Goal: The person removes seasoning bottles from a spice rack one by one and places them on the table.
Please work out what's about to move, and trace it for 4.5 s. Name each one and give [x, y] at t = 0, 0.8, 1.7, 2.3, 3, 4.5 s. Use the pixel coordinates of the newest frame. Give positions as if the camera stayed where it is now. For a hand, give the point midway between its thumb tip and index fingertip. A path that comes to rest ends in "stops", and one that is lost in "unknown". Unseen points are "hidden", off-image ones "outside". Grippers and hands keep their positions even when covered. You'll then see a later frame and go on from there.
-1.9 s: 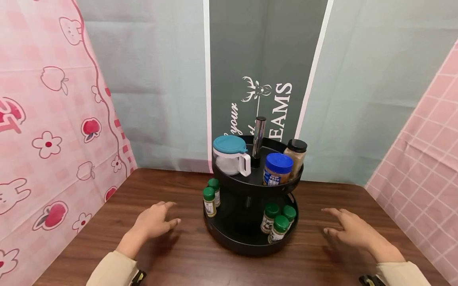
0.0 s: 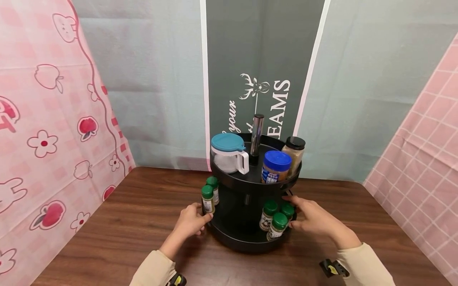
green-capped spice bottle: [287, 214] [286, 213] [295, 206] [300, 205] [317, 203] [330, 217]
right hand: [292, 213] [291, 215] [300, 202] [305, 199] [324, 198] [340, 215]

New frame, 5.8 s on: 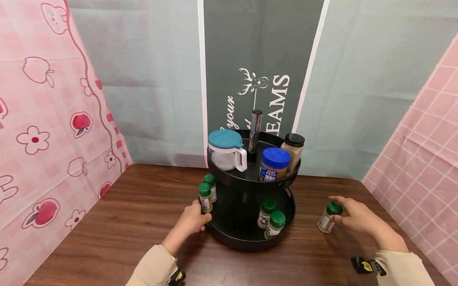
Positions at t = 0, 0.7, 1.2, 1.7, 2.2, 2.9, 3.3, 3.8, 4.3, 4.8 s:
green-capped spice bottle: [275, 225] [275, 225] [275, 225] [275, 225] [275, 225] [274, 225] [278, 219] [286, 213] [296, 209] [308, 212]
right hand: [337, 210] [331, 210] [317, 213] [300, 220] [285, 223] [280, 224] [283, 217] [291, 208] [302, 206] [315, 209]

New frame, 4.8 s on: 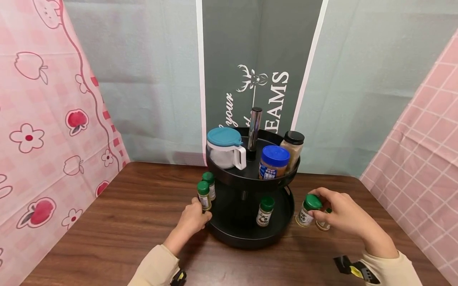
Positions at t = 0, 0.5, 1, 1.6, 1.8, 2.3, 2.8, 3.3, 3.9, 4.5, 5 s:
green-capped spice bottle: [308, 211] [325, 221] [335, 228] [346, 228] [347, 225] [348, 220] [348, 219] [347, 219] [347, 215] stops
right hand: [315, 208] [331, 218] [343, 227] [356, 226] [358, 221] [358, 214] [359, 214] [357, 213] [355, 210] [338, 208] [313, 208]

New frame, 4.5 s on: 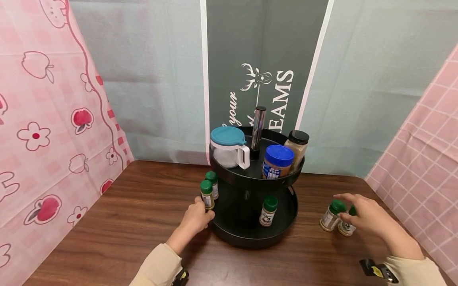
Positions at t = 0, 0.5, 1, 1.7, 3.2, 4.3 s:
green-capped spice bottle: [268, 211] [268, 211] [268, 211] [268, 211] [268, 215] [281, 213]
right hand: [343, 209] [317, 209] [301, 210] [281, 207] [270, 208] [286, 207]

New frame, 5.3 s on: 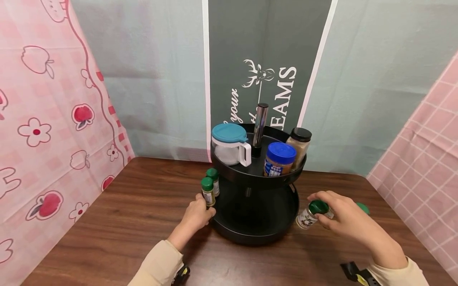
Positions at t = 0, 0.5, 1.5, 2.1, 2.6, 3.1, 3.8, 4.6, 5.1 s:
green-capped spice bottle: [311, 214] [330, 219] [348, 230] stops
right hand: [319, 211] [339, 217] [356, 225] [355, 225] [354, 224] [350, 216] [312, 211] [301, 212] [299, 216]

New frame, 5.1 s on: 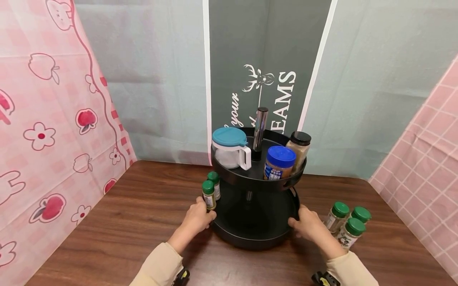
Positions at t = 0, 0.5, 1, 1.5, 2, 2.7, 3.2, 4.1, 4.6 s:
left hand: [212, 212] [212, 212] [213, 210] [206, 203] [206, 190] [218, 190] [218, 189] stops

